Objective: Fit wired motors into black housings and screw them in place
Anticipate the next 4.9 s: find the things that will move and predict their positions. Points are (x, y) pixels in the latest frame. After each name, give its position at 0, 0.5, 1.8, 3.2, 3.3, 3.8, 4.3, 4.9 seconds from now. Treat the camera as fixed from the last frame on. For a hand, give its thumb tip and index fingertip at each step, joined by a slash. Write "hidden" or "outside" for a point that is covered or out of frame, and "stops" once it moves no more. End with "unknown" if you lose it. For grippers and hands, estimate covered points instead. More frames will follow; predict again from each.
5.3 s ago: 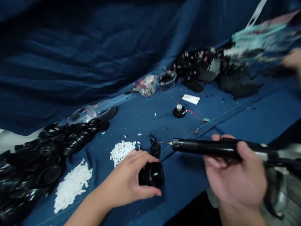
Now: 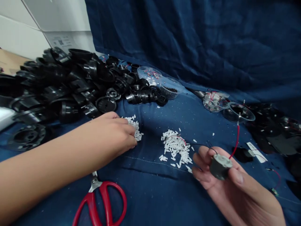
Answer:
small grey motor with red and black wires: (220, 166) (206, 170) (165, 195) (164, 194) (164, 197) hidden hidden hidden
left hand: (131, 144)/(129, 150) (139, 148)/(132, 152) (158, 200)/(150, 200) (155, 193)/(153, 195) (153, 189)/(156, 193) (169, 204)/(180, 162) (162, 212)/(184, 166) (160, 218)/(188, 178)
right hand: (230, 169)/(213, 153) (217, 169)/(203, 159) (163, 207)/(164, 190) (161, 204)/(159, 191) (160, 205)/(158, 190) (165, 212)/(161, 208) (154, 214)/(147, 195) (142, 223)/(141, 195)

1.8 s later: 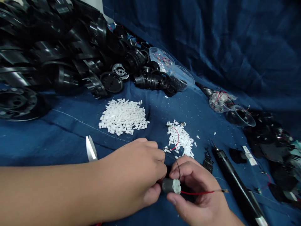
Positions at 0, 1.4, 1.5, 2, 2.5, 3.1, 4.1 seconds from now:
left hand: (159, 189)/(152, 188) (157, 182)/(156, 183) (157, 178)/(159, 182) (176, 195)/(188, 156) (168, 202)/(193, 160) (164, 207)/(196, 172) (173, 215)/(179, 160)
right hand: (167, 197)/(172, 181) (164, 193)/(166, 181) (164, 195)/(164, 180) (168, 201)/(168, 198) (154, 201)/(148, 183) (142, 209)/(141, 182) (153, 202)/(152, 194)

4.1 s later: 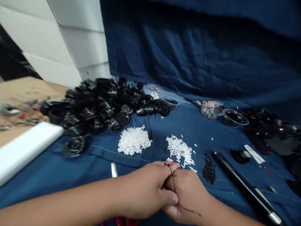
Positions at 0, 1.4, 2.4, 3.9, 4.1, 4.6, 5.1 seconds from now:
round black housing: (75, 146) (75, 146) (75, 146) (163, 177) (163, 180) (162, 183) (162, 185)
small grey motor with red and black wires: hidden hidden hidden (191, 170) (189, 178) (177, 181) (175, 183)
left hand: (177, 203)/(179, 165) (181, 216)/(187, 175) (174, 210)/(189, 179) (169, 193)/(177, 172) (168, 195)/(176, 170) (167, 194)/(173, 177) (166, 193)/(173, 177)
right hand: (165, 201)/(164, 196) (161, 212)/(163, 198) (156, 220)/(160, 214) (190, 179)/(187, 165) (186, 187)/(187, 178) (174, 189)/(179, 185) (173, 192)/(175, 189)

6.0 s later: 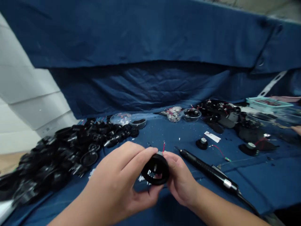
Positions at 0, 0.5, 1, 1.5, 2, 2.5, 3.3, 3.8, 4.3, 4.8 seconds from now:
round black housing: (156, 169) (166, 157) (162, 162) (163, 163) (155, 147) (160, 149) (157, 151) (160, 155) (162, 158) (160, 170)
left hand: (152, 176)/(158, 155) (164, 165)/(170, 146) (170, 164)/(174, 149) (172, 163)/(171, 148) (163, 147)/(161, 135) (162, 154)/(166, 137) (155, 137)/(149, 153) (166, 163)/(168, 143) (174, 189)/(171, 145) (172, 195)/(177, 163)
right hand: (162, 156)/(153, 168) (162, 159)/(160, 154) (171, 163)/(160, 167) (173, 160)/(160, 170) (168, 144)/(159, 144) (163, 146)/(157, 148) (160, 151)/(157, 147) (162, 147)/(157, 150) (155, 170)/(155, 152) (153, 185)/(158, 181)

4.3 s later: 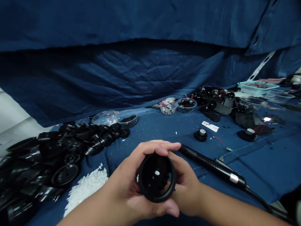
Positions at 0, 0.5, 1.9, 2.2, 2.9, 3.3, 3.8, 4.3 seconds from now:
black electric screwdriver: (213, 166) (213, 166) (213, 166) (213, 166) (213, 166) (223, 164) (268, 192) (259, 187)
round black housing: (157, 177) (155, 198) hidden (140, 217) (173, 207) (187, 202) stops
left hand: (179, 225)/(168, 155) outside/(180, 183) unknown
right hand: (148, 192)/(146, 167) (146, 225)/(154, 212) (158, 171)/(150, 165) (168, 176)/(156, 174) (246, 197)/(233, 200) (243, 181)/(225, 174) (274, 182)/(253, 172) (267, 179)/(255, 173)

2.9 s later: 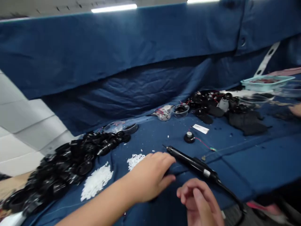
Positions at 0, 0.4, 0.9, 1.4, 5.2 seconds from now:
black electric screwdriver: (192, 163) (198, 162) (220, 182) (218, 180) hidden
round black housing: (140, 186) (154, 186) (154, 186) (154, 186) (152, 191)
left hand: (174, 179)/(176, 166) (189, 163)/(194, 158) (191, 165)/(193, 162) (158, 171)/(160, 171) (154, 209)/(159, 180)
right hand: (196, 184)/(188, 187) (203, 174)/(195, 170) (221, 173)/(215, 167) (219, 171)/(215, 167) unknown

